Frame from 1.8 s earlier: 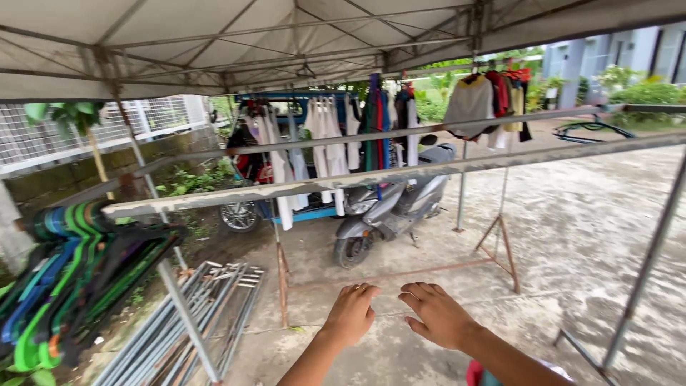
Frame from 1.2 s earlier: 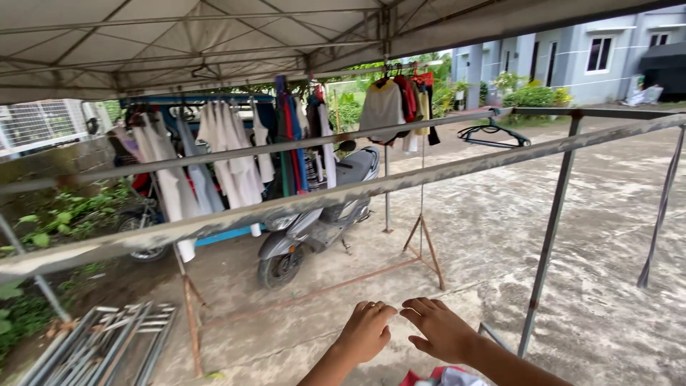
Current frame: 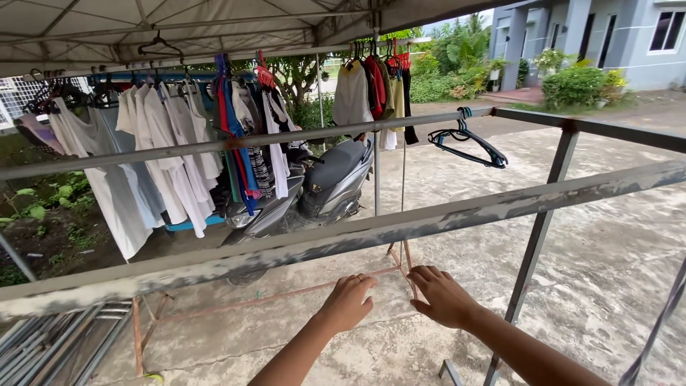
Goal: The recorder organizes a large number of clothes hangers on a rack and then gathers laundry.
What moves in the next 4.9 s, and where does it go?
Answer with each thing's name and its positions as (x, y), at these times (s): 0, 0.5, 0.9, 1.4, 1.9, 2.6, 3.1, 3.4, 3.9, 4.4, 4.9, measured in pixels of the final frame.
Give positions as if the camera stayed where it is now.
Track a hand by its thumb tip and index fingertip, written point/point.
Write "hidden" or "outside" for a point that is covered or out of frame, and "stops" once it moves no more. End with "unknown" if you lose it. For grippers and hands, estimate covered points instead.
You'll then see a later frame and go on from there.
small bunch of black, blue and green hangers: (467, 144) (467, 144) (467, 144) (467, 144) (458, 159) (458, 160) (452, 151) (431, 173) (407, 208) (380, 264) (329, 381)
left hand: (369, 300)/(375, 285) (383, 259)/(386, 246) (404, 225)/(406, 214) (417, 206)/(419, 196) (404, 201)/(406, 191) (397, 204)/(400, 196) (396, 207)/(396, 199) (380, 215)/(380, 206) (358, 231)/(348, 221) (312, 267)/(305, 255) (302, 352)/(285, 325)
right hand: (410, 303)/(410, 274) (421, 252)/(421, 240) (430, 216)/(434, 201) (447, 171)/(462, 154) (452, 169)/(465, 156) (457, 163)/(460, 167) (450, 152)/(453, 154) (429, 174)/(434, 177) (396, 214)/(401, 213) (381, 260)/(379, 260) (348, 340)/(332, 326)

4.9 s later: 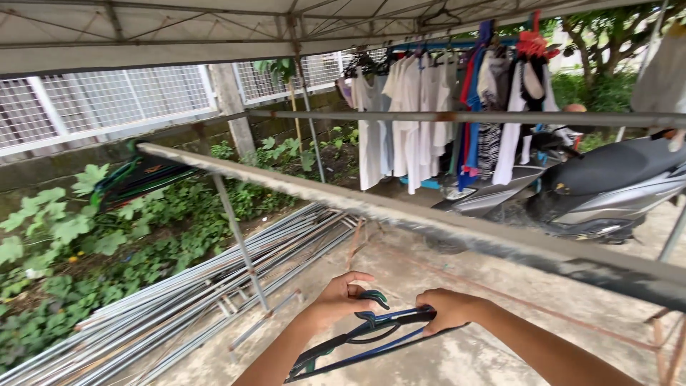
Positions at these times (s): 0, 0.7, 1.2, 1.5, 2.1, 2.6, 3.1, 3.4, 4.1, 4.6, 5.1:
small bunch of black, blue and green hangers: (370, 336) (239, 360) (199, 301) (188, 270) (164, 226) (150, 187) (173, 173) (177, 175) (153, 180) (157, 179) (149, 181)
left hand: (372, 307)/(376, 282) (240, 329)/(238, 303) (202, 272)/(203, 255) (187, 244)/(189, 231) (163, 196)/(163, 185) (152, 162)/(151, 154) (176, 142)/(175, 135) (178, 143)/(178, 139) (182, 169)/(184, 149) (179, 164)/(177, 146) (185, 180)/(168, 151)
right hand: (427, 335)/(424, 314) (256, 354)/(264, 342) (222, 294)/(228, 284) (208, 267)/(211, 252) (200, 220)/(201, 212) (192, 185)/(200, 176) (208, 169)/(222, 161) (214, 172)/(228, 165) (209, 188)/(216, 165) (207, 209)/(212, 187) (215, 230)/(217, 207)

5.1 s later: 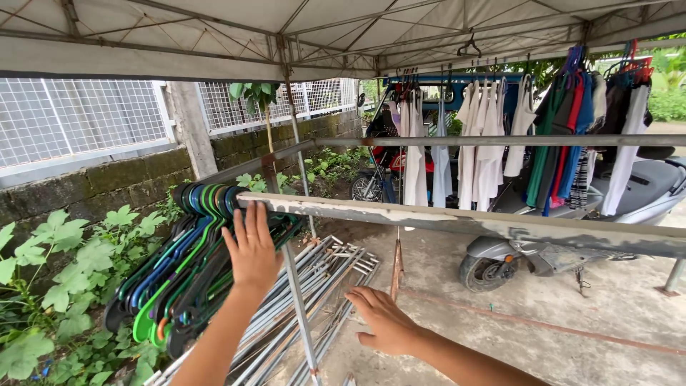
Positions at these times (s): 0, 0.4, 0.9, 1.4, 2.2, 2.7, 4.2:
left hand: (283, 253)/(260, 204) (392, 340)/(386, 295) outside outside outside outside outside
right hand: (361, 339)/(349, 294) (444, 382)/(430, 335) outside outside outside outside outside

